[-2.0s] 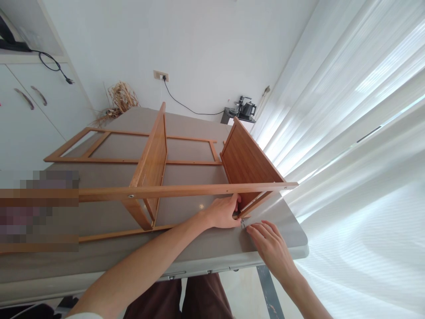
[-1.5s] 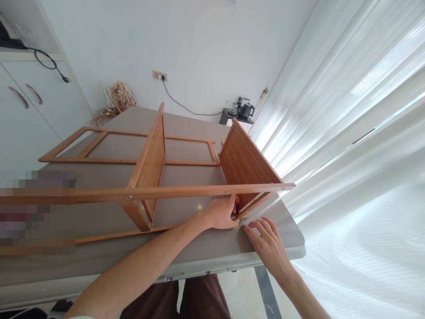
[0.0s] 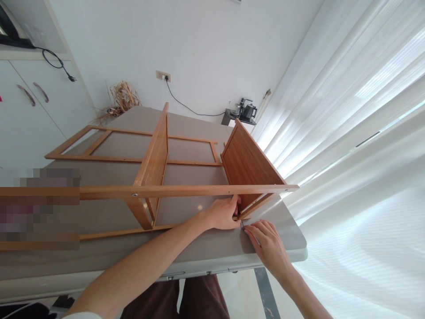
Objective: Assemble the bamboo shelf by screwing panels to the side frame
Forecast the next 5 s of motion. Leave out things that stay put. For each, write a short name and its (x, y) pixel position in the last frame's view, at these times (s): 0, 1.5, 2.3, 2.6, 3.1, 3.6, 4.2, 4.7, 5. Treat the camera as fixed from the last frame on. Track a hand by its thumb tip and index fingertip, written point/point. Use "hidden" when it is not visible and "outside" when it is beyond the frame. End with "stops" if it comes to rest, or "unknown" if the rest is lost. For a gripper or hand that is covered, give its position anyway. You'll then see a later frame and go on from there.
small metal hex key: (244, 227) (243, 225) (244, 226) (244, 225) (244, 227) (252, 235) (249, 231) (246, 228) (245, 228)

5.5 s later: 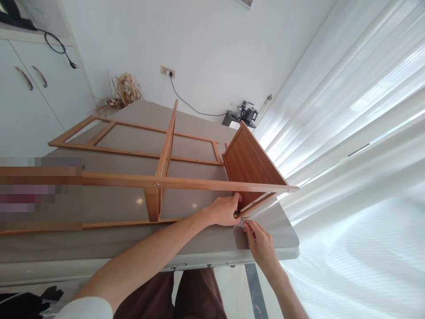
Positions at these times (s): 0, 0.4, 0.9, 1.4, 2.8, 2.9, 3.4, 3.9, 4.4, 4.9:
right hand: (247, 226)/(243, 228) (246, 224)/(244, 229) (251, 224)/(253, 220) (254, 229)/(249, 224) (253, 232)/(248, 232) (250, 233)/(244, 232) (259, 229)/(253, 228) (255, 230)/(246, 228) (254, 228)/(247, 227) (251, 225)/(245, 224)

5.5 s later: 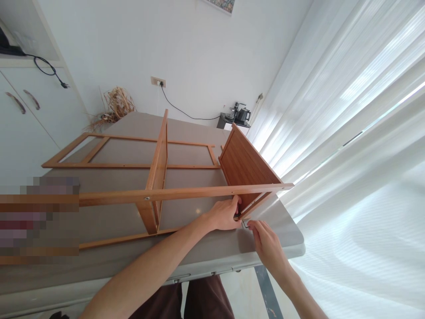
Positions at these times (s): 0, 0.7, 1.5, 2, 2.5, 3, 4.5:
small metal hex key: (246, 226) (246, 226) (245, 226) (248, 232) (254, 234) (246, 226) (244, 226)
right hand: (255, 229)/(247, 229) (253, 229)/(248, 225) (253, 231)/(246, 229) (252, 233)/(246, 232) (254, 234)/(255, 236) (253, 230)/(248, 229) (249, 226)/(246, 230)

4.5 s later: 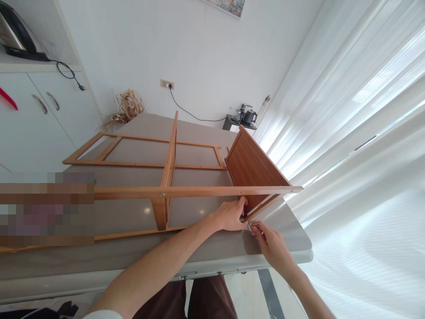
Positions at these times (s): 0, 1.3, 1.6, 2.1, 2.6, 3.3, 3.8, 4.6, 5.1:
right hand: (256, 228)/(252, 232) (261, 230)/(255, 230) (261, 232)/(253, 230) (262, 234)/(257, 234) (256, 235)/(252, 236) (260, 232)/(255, 234) (260, 231)/(254, 233) (258, 227)/(252, 231) (261, 230)/(255, 234)

